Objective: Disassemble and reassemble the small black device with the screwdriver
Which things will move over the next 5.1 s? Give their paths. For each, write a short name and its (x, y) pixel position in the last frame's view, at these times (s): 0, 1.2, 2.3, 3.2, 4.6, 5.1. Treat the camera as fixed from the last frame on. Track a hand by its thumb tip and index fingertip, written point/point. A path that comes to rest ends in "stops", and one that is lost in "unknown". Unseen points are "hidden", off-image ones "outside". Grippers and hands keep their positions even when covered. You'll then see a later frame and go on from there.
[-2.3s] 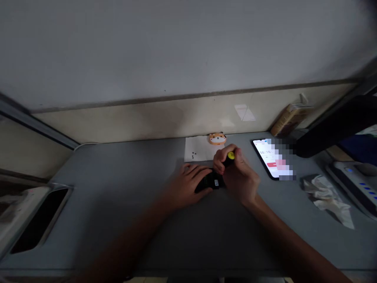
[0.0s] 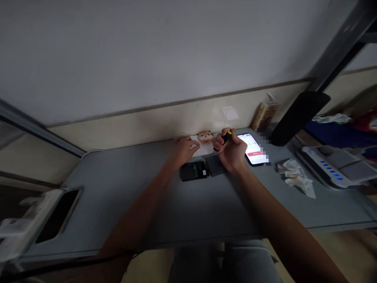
black and yellow screwdriver: (224, 139) (187, 145) (190, 144) stops
left hand: (198, 147)/(199, 147) (184, 162)/(185, 166) stops
right hand: (235, 120)/(225, 136) (190, 128)/(186, 144) (194, 129)/(189, 144) stops

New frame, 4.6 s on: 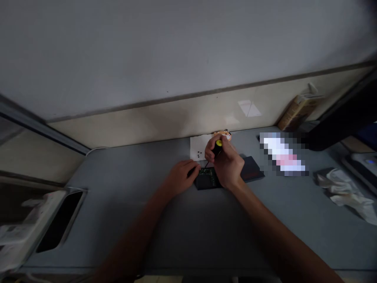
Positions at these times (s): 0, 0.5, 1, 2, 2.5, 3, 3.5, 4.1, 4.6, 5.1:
black and yellow screwdriver: (216, 150) (216, 150) (233, 142) (256, 139) (272, 133) (281, 146) (245, 153) (238, 153) (238, 154) (242, 149)
green circuit board: (210, 177) (210, 177) (210, 177) (217, 177) (220, 175) (229, 201) (229, 201) (230, 200) (230, 196) (230, 196)
black device case tray: (207, 179) (206, 180) (210, 178) (215, 178) (218, 178) (214, 180) (207, 177) (208, 172) stops
dark gray device cover: (251, 170) (251, 170) (251, 170) (251, 170) (251, 170) (251, 170) (243, 173) (234, 167) (233, 168) (234, 170)
left hand: (199, 166)/(199, 172) (199, 166)/(199, 172) (199, 165)/(200, 167) (224, 187)/(221, 163) (232, 193)/(226, 168) (219, 182)/(216, 174) (195, 169)/(199, 170) (228, 207)/(230, 189) (203, 171)/(209, 165) (182, 159)/(184, 156)
right hand: (222, 132)/(213, 149) (221, 133)/(213, 150) (252, 118)/(238, 139) (272, 119)/(260, 131) (302, 110)/(283, 127) (274, 120)/(266, 136) (237, 165)/(234, 157) (230, 158)/(230, 159) (229, 158)/(227, 157) (234, 148)/(227, 147)

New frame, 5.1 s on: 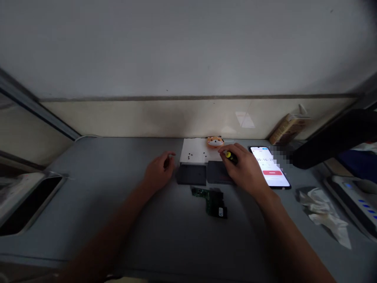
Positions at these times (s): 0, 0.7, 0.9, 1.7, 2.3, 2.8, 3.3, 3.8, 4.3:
black and yellow screwdriver: (230, 156) (224, 166) (224, 167) (225, 167) (224, 167) (225, 167) (223, 204) (217, 182) (206, 174)
green circuit board: (213, 201) (213, 201) (213, 201) (213, 201) (213, 201) (213, 201) (211, 201) (204, 173) (195, 171)
left hand: (172, 158)/(174, 156) (179, 164)/(178, 170) (179, 164)/(178, 172) (180, 164)/(175, 175) (181, 166)/(175, 177) (181, 166)/(177, 177) (176, 162)/(177, 168) (177, 168)/(180, 168) (175, 169)/(181, 169)
right hand: (223, 155)/(217, 153) (215, 169)/(213, 165) (216, 170)/(213, 166) (216, 170)/(214, 167) (216, 171)/(214, 167) (216, 171)/(214, 166) (214, 202)/(213, 197) (206, 189)/(207, 180) (196, 180)/(196, 172)

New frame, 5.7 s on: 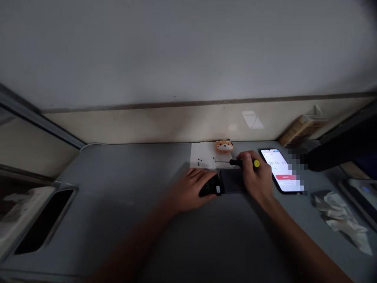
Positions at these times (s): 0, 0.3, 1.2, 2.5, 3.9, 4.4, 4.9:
black and yellow screwdriver: (237, 163) (236, 163) (244, 161) (239, 171) (239, 170) (238, 171) (231, 170)
left hand: (215, 194)/(218, 175) (214, 194)/(217, 176) (212, 190)/(209, 180) (204, 174)/(204, 175) (214, 194)/(216, 173) (214, 193)/(216, 177) (213, 193)/(214, 183)
right hand: (245, 150)/(237, 161) (241, 154)/(235, 163) (264, 143)/(248, 157) (255, 149)/(241, 167) (231, 165)/(232, 169) (229, 165)/(231, 169) (220, 171)/(220, 173)

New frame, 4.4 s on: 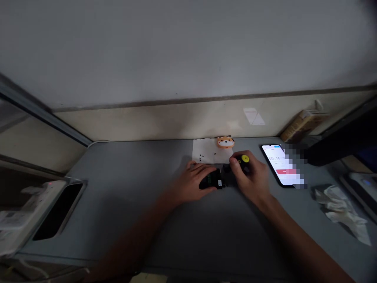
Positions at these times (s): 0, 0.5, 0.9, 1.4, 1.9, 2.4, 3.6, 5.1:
black and yellow screwdriver: (238, 164) (231, 163) (233, 155) (229, 157) (231, 156) (233, 155) (243, 161) (241, 160)
left hand: (216, 187)/(217, 171) (215, 186)/(215, 177) (216, 186)/(215, 180) (216, 186)/(216, 179) stops
right hand: (230, 158)/(231, 162) (220, 164)/(221, 165) (219, 149)/(220, 151) (237, 145)/(230, 152) (242, 141)/(233, 151) (245, 140)/(233, 149) (236, 147)/(246, 155) (238, 146)/(238, 153)

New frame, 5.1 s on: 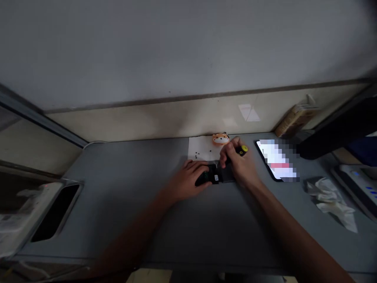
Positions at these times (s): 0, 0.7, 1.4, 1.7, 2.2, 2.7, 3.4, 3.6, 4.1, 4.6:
black and yellow screwdriver: (233, 156) (227, 152) (234, 140) (229, 143) (228, 143) (219, 149) (216, 154) (215, 154) (213, 155) (203, 149)
left hand: (210, 181)/(210, 173) (210, 181)/(211, 173) (210, 182)/(211, 174) (199, 163)/(203, 163) (194, 158)/(196, 155) (195, 158)/(196, 158) (190, 157)/(193, 164) (194, 160)/(195, 168) stops
right hand: (229, 141)/(231, 149) (239, 136)/(225, 143) (239, 135)/(238, 135) (232, 137)/(232, 138) (233, 137)/(231, 138) (227, 143)/(224, 143) (217, 148)/(218, 149) (216, 148)/(217, 148) (213, 151)/(214, 150) (193, 145)/(205, 148)

